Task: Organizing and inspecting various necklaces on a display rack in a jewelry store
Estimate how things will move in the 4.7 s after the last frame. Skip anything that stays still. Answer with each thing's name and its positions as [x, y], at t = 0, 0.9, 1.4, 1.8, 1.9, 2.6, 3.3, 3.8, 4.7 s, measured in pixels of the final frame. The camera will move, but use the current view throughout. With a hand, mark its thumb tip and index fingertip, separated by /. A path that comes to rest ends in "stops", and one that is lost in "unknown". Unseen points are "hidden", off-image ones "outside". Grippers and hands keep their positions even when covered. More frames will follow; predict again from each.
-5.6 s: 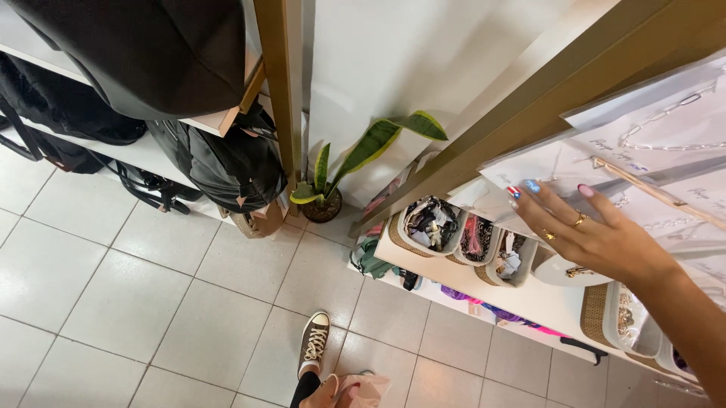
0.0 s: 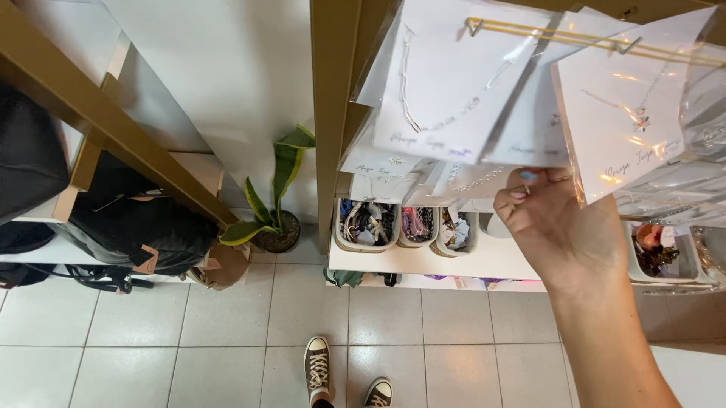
bagged card with silver link chain: [454, 85] [455, 69] [455, 69] [455, 69] [455, 69] [455, 69] hidden hidden hidden
bagged card with small silver pendant: [624, 113] [571, 91] [571, 91] [571, 91] [571, 91] [571, 91] hidden hidden hidden
right hand: [575, 149]/[559, 158] [558, 189]/[611, 184] [472, 238]/[511, 188] outside outside outside outside outside outside

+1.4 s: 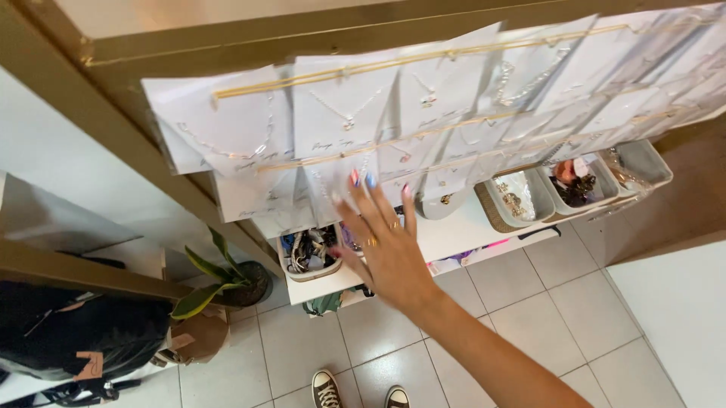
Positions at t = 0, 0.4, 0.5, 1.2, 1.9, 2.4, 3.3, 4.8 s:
right hand: [331, 248]/[336, 197] outside outside outside outside outside outside outside

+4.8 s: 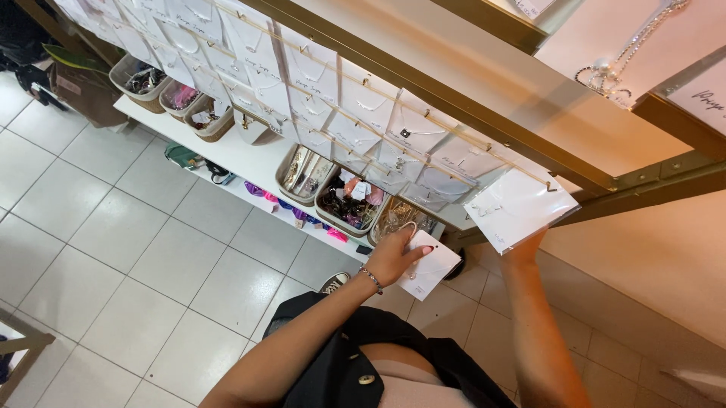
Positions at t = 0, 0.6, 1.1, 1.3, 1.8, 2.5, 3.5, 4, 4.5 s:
white card with round pendant necklace: [428, 265] [431, 267] [432, 267] [435, 259] [477, 231] [483, 228] [481, 223] [474, 212] [474, 212]
thin rubber band: [408, 229] [413, 230] [414, 230] [418, 222] [462, 198] [469, 197] [456, 203] [440, 204] [377, 229]
left hand: [430, 249]/[410, 250] [434, 249]/[416, 249] [433, 250]/[418, 251] [437, 242]/[420, 242] [478, 207]/[464, 210] [491, 207]/[481, 213] [474, 213]/[466, 213] [459, 213]/[454, 206] [392, 239]/[390, 229]
right hand: [461, 228]/[480, 201] [471, 228]/[488, 210] [474, 224]/[488, 212] [491, 225]/[503, 216] [504, 228]/[515, 225] [511, 222]/[518, 230] [518, 224]/[522, 231] [509, 212]/[512, 220] [506, 211]/[526, 213]

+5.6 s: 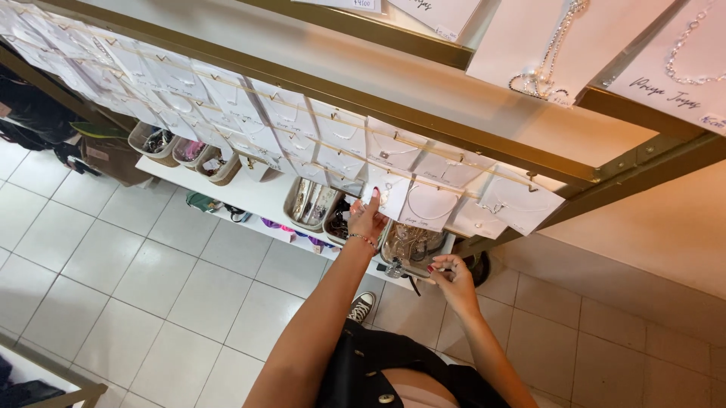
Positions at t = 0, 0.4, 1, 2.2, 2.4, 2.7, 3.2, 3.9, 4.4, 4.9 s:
thin rubber band: [442, 270] [411, 223] [405, 214] [450, 247] [457, 252] [438, 277] [433, 278] [428, 275] [406, 284] [433, 263]
left hand: [376, 187]/[372, 205] [357, 192]/[360, 204] [349, 194]/[344, 204] [360, 194]/[357, 203] [349, 195]/[350, 202] [321, 168]/[326, 168] [327, 171]/[331, 186] [325, 178]/[324, 186] [410, 278]/[407, 296] [411, 248]/[414, 255]
right hand: [432, 273]/[437, 261] [402, 230]/[411, 213] [397, 214]/[396, 204] [419, 227]/[429, 225] [443, 246]/[455, 244] [428, 272]/[435, 269] [425, 273]/[434, 269] [419, 274]/[426, 267] [406, 285]/[398, 274] [466, 265]/[461, 273]

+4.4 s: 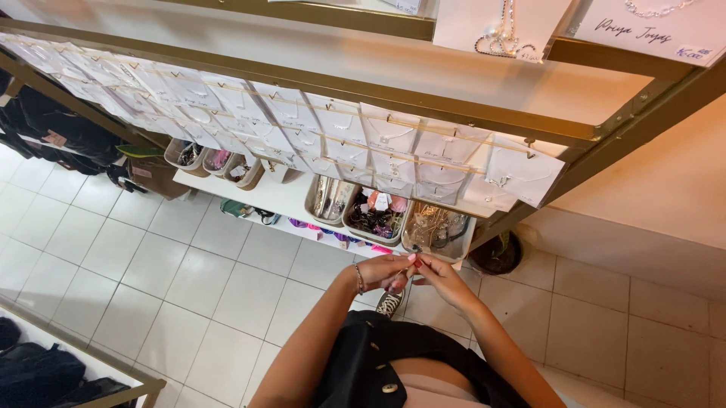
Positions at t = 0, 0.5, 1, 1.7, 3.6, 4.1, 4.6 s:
thin rubber band: [413, 263] [442, 242] [462, 205] [452, 198] hidden hidden hidden
left hand: [416, 256]/[414, 274] [418, 229]/[422, 236] [429, 187]/[430, 190] [433, 188]/[436, 188] unknown
right hand: [413, 264]/[406, 255] [477, 242]/[472, 250] [502, 210]/[503, 213] [471, 193]/[472, 197] unknown

